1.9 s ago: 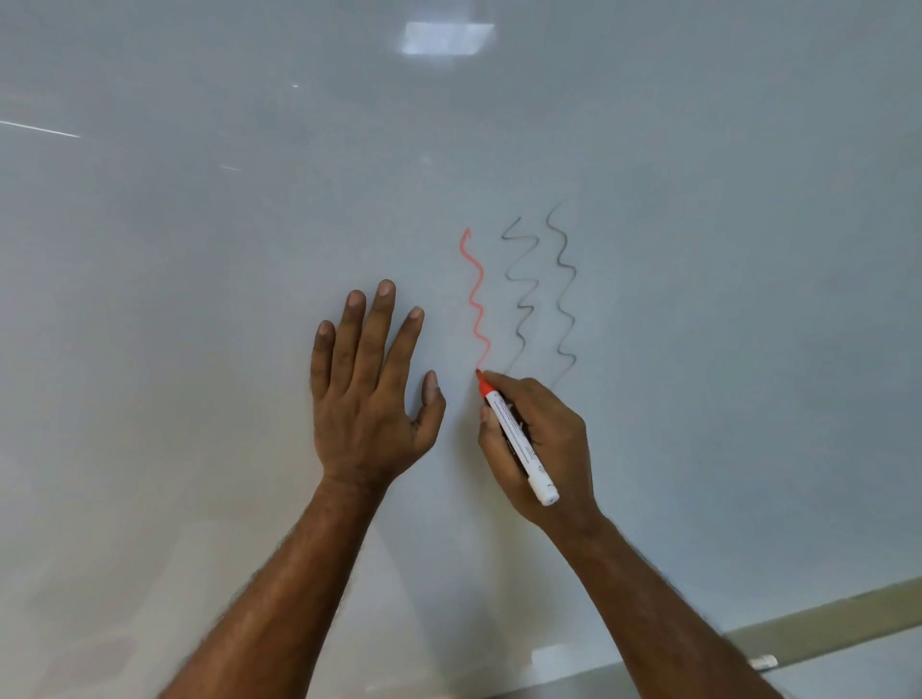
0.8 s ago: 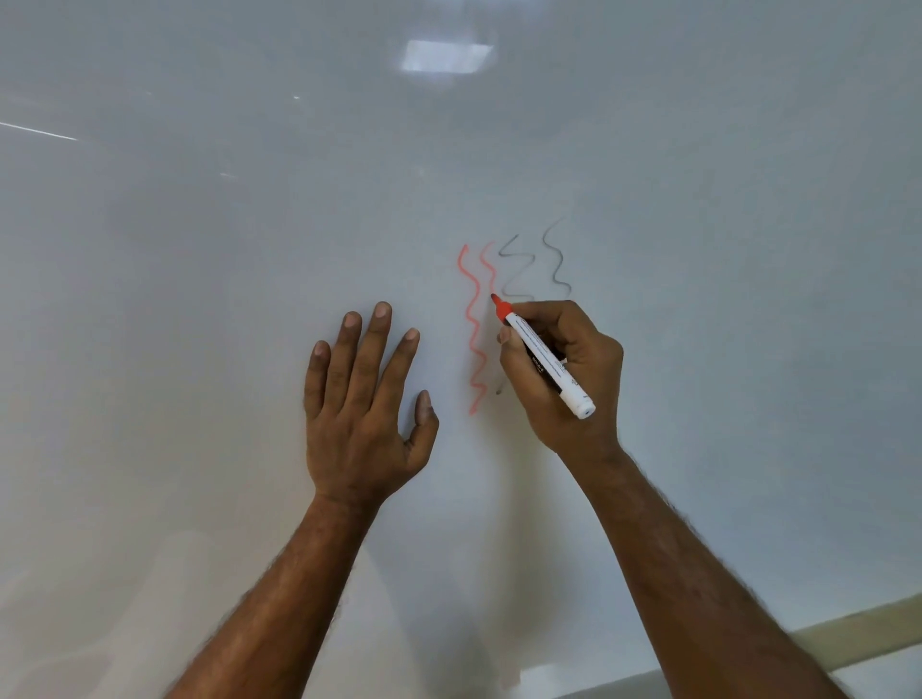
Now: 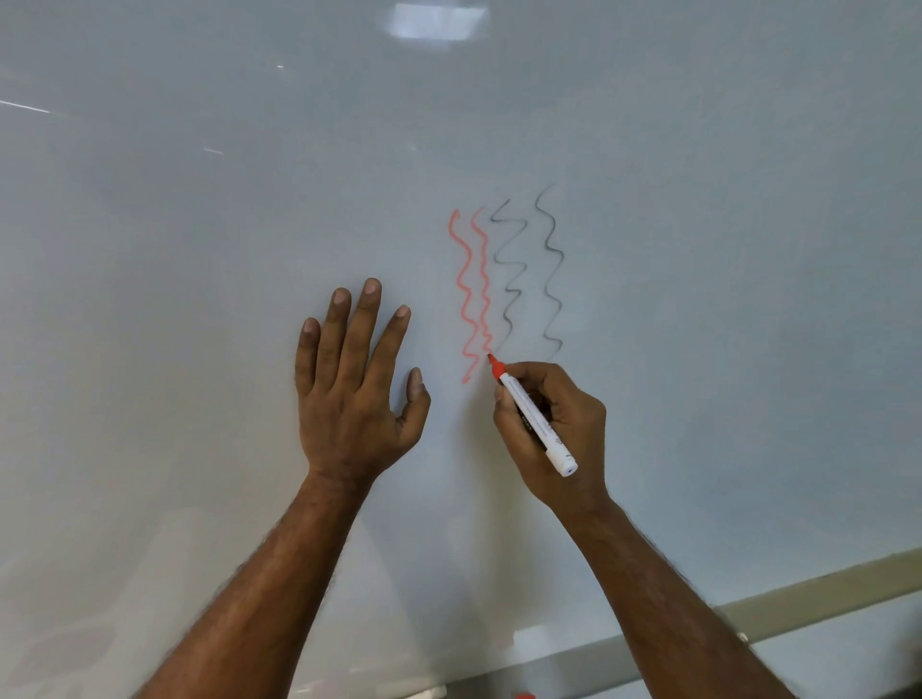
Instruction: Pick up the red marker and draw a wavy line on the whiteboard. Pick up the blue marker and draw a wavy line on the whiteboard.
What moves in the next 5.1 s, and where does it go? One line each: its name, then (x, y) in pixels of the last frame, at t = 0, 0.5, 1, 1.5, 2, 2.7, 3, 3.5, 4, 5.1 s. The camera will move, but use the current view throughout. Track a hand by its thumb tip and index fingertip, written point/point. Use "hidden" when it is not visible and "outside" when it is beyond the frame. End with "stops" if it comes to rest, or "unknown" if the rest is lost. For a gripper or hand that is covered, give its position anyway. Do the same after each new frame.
red whiteboard marker: (533, 417) (569, 443) (610, 499) (651, 661) outside (686, 671) (683, 668) (684, 664) (614, 665) (624, 674)
red marker cap: (524, 696) (524, 696) (524, 696) hidden hidden (611, 669) (635, 668) (645, 670) (587, 677) (593, 684)
left hand: (409, 364)/(391, 302) (412, 379)/(390, 312) (505, 621)/(514, 564) outside/(536, 675) outside (613, 684)/(604, 635) (636, 680)/(629, 635) (638, 680)/(638, 650) (582, 679)/(590, 676) outside/(551, 675)
right hand: (503, 393)/(504, 379) (530, 427)/(533, 409) (579, 496)/(571, 489) (621, 653)/(611, 645) outside/(651, 696) (661, 662)/(651, 662) (660, 658)/(652, 663) (659, 655)/(648, 676) outside outside/(636, 682)

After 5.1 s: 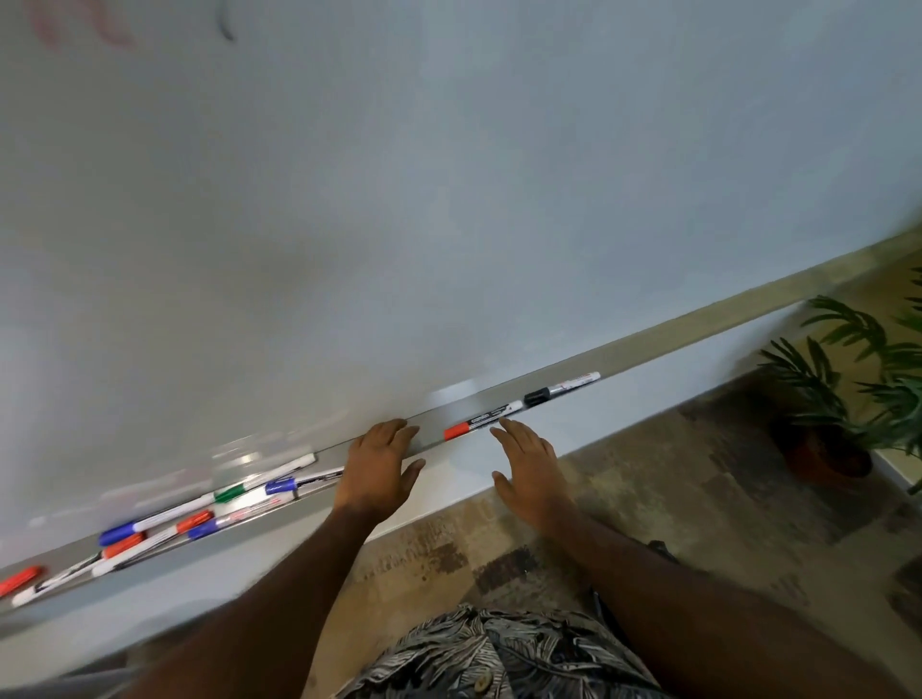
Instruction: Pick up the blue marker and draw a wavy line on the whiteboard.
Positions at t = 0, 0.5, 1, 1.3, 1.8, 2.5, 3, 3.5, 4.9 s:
blue whiteboard marker: (307, 480) (307, 480) (303, 479) (306, 477) (336, 484) (386, 499) (438, 472) (451, 463) (135, 203)
blue marker cap: (281, 486) (281, 486) (274, 488) (278, 486) (301, 494) (346, 499) (354, 464) (365, 464) (227, 520)
left hand: (421, 462)/(414, 430) (311, 535)/(274, 485) (253, 548)/(210, 502) (246, 533)/(211, 490) (294, 476)/(302, 486) (353, 492)/(355, 505) (354, 462)/(356, 456) (355, 459)/(357, 449) outside
right hand: (490, 467)/(493, 425) (361, 490)/(362, 457) (302, 479)/(307, 461) (308, 479)/(309, 459) (330, 489)/(337, 478) (373, 494)/(383, 487) (425, 475)/(426, 455) (437, 465)/(440, 445) (129, 182)/(47, 72)

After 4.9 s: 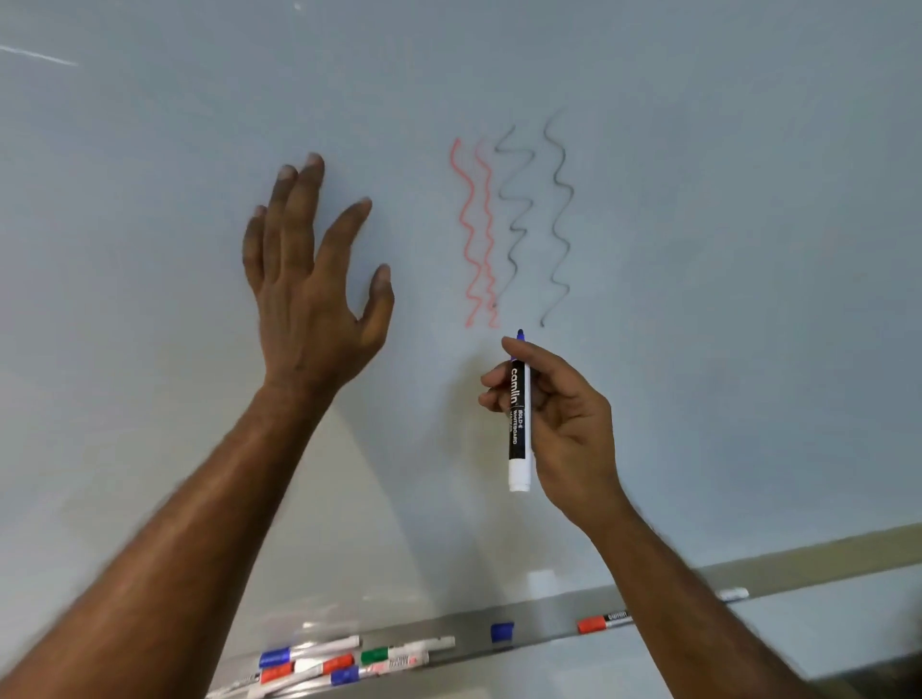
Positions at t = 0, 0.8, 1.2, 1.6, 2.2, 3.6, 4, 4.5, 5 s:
blue whiteboard marker: (520, 411) (468, 263) (484, 346) (504, 392) (455, 231) (514, 407) (561, 451) (596, 543) (627, 637)
left hand: (378, 265)/(355, 208) (388, 280)/(353, 211) (385, 283)/(354, 219) (384, 287)/(354, 224) (387, 295)/(354, 230) (381, 310)/(353, 249) (435, 437)/(409, 379) (503, 604)/(495, 539) (519, 666)/(521, 613)
right hand: (508, 398)/(500, 352) (434, 236)/(444, 230) (456, 317)/(464, 313) (481, 355)/(488, 349) (424, 229)/(427, 190) (491, 395)/(483, 373) (524, 445)/(526, 425) (567, 529)/(562, 517) (599, 625)/(594, 618)

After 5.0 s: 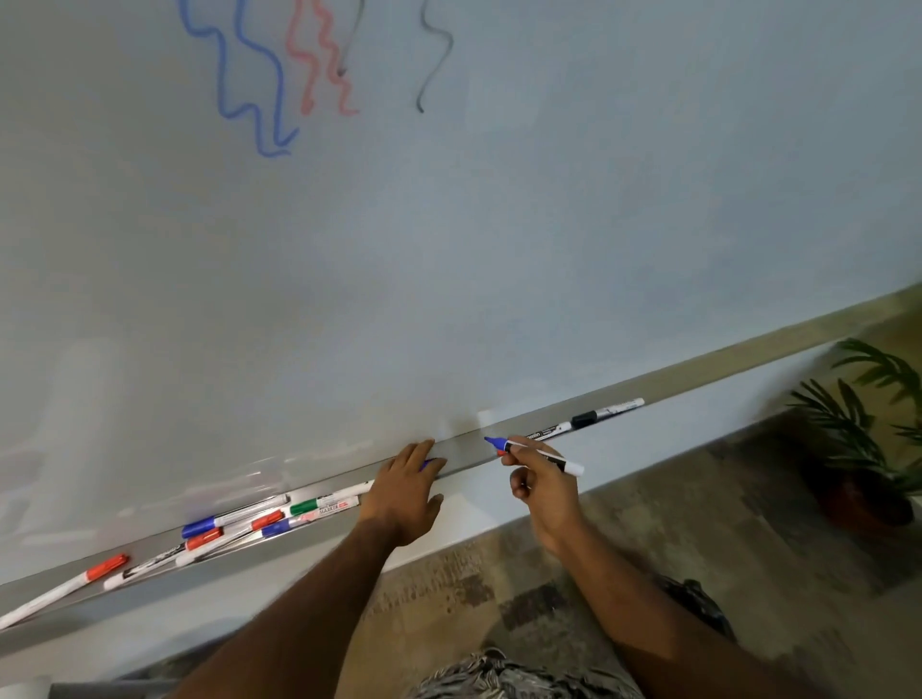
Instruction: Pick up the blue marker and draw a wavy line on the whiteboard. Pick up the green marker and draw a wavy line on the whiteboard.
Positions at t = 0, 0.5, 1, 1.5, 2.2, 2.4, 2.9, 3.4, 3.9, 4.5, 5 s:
blue whiteboard marker: (536, 455) (548, 463) (542, 456) (523, 461) (526, 461) (525, 459) (516, 424) (537, 428) stops
blue marker cap: (429, 463) (436, 462) (462, 456) (479, 463) (494, 464) (495, 466) (494, 428) (514, 434) stops
left hand: (442, 492)/(443, 450) (441, 484)/(442, 469) (465, 464)/(460, 428) (480, 469)/(481, 441) (495, 466)/(505, 448) (497, 468)/(503, 453) (493, 431)/(498, 429) (511, 434)/(514, 425) (499, 455)/(489, 431) (380, 573)/(328, 514) (309, 588)/(250, 540)
right hand: (511, 449)/(507, 445) (525, 457)/(521, 455) (519, 451)/(516, 447) (508, 454)/(503, 458) (512, 453)/(500, 468) (516, 449)/(504, 467) (549, 474)/(546, 482) (562, 500)/(562, 508) (537, 503)/(538, 515) (429, 538)/(420, 505) (345, 509)/(333, 483)

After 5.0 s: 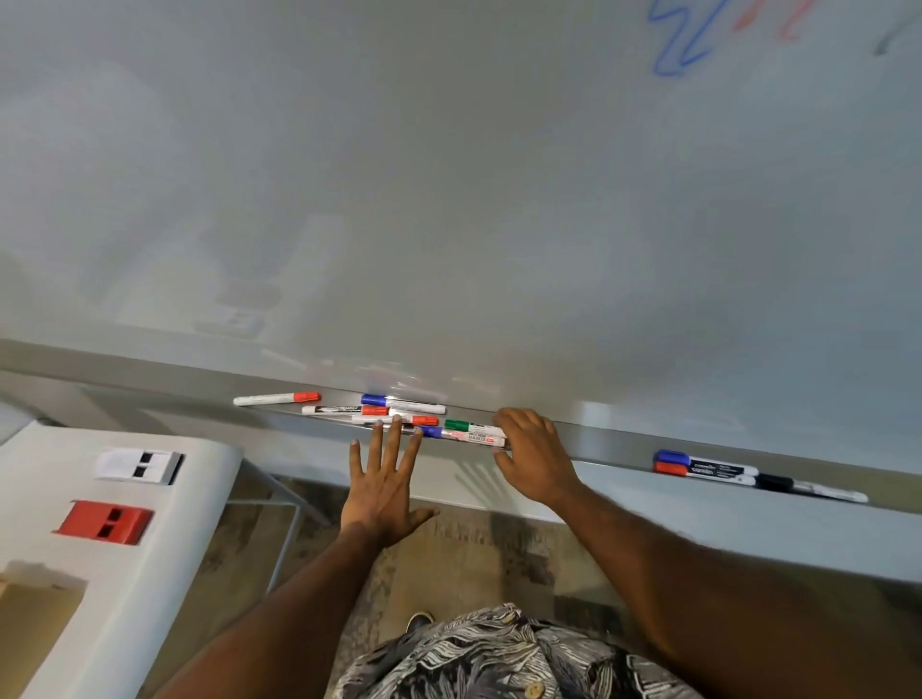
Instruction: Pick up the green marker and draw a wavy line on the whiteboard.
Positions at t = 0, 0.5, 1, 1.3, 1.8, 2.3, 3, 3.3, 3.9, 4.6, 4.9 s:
green whiteboard marker: (483, 429) (479, 426) (476, 411) (509, 426) (555, 461) (569, 463) (607, 468) (621, 471) (651, 407) (654, 253) (772, 120)
green marker cap: (457, 425) (457, 423) (449, 405) (494, 420) (535, 444) (549, 444) (564, 443) (570, 451) stops
left hand: (443, 496)/(408, 430) (437, 484)/(409, 413) (452, 409)/(436, 383) (492, 404)/(494, 414) (548, 438)/(540, 458) (565, 435)/(553, 459) (563, 443)/(565, 437) (562, 450)/(568, 449) (580, 394)/(584, 368) (563, 145)/(552, 31) outside
right hand: (495, 446)/(491, 418) (495, 431)/(480, 419) (480, 422)/(472, 400) (500, 427)/(499, 413) (543, 455)/(545, 441) (555, 452)/(561, 436) (593, 462)/(599, 451) (608, 463)/(613, 448) (640, 395)/(636, 372) (671, 256)/(682, 200) (733, 22)/(697, 28)

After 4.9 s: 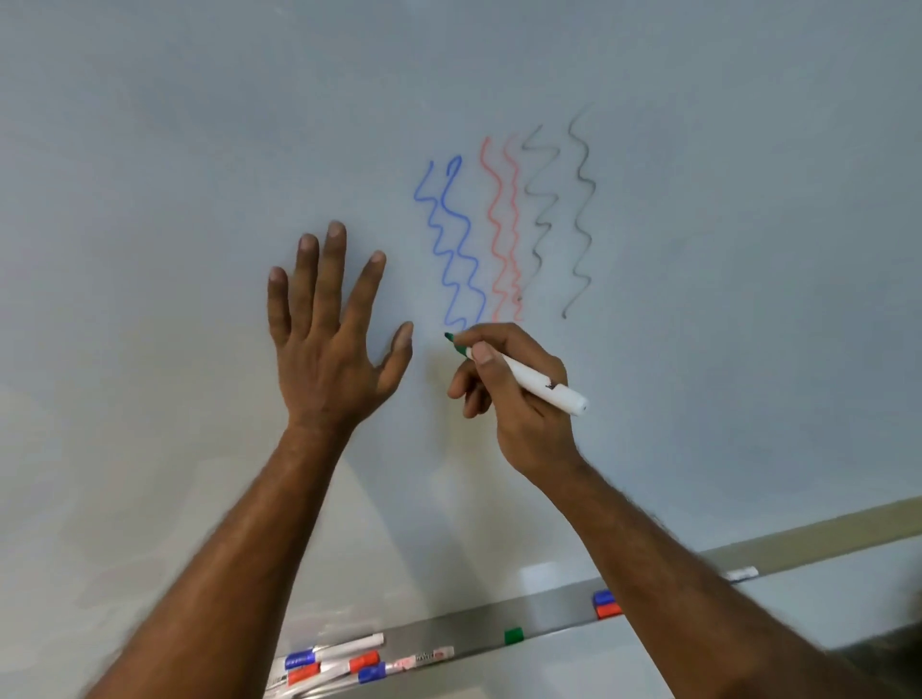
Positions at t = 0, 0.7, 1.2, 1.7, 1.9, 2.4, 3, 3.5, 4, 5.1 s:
green whiteboard marker: (519, 375) (459, 280) (463, 402) (437, 263) (435, 305) (481, 399) (546, 465) (575, 563) (619, 642) (651, 648)
green marker cap: (513, 636) (513, 636) (513, 636) (513, 636) (513, 636) (513, 636) (513, 636) (513, 636) hidden (578, 632)
left hand: (400, 315)/(366, 252) (394, 336)/(362, 273) (392, 357)/(357, 299) (392, 371)/(356, 313) (389, 389)/(354, 333) (399, 434)/(357, 377) (466, 518)/(427, 452) (507, 619)/(491, 549) (534, 678)/(528, 610) (576, 641)/(583, 611)
right hand: (478, 344)/(464, 346) (420, 253)/(430, 238) (424, 379)/(438, 380) (408, 252)/(403, 207) (417, 292)/(409, 247) (459, 386)/(450, 353) (510, 459)/(508, 438) (551, 562)/(545, 557) (592, 629)/(588, 634) (618, 635)/(615, 632)

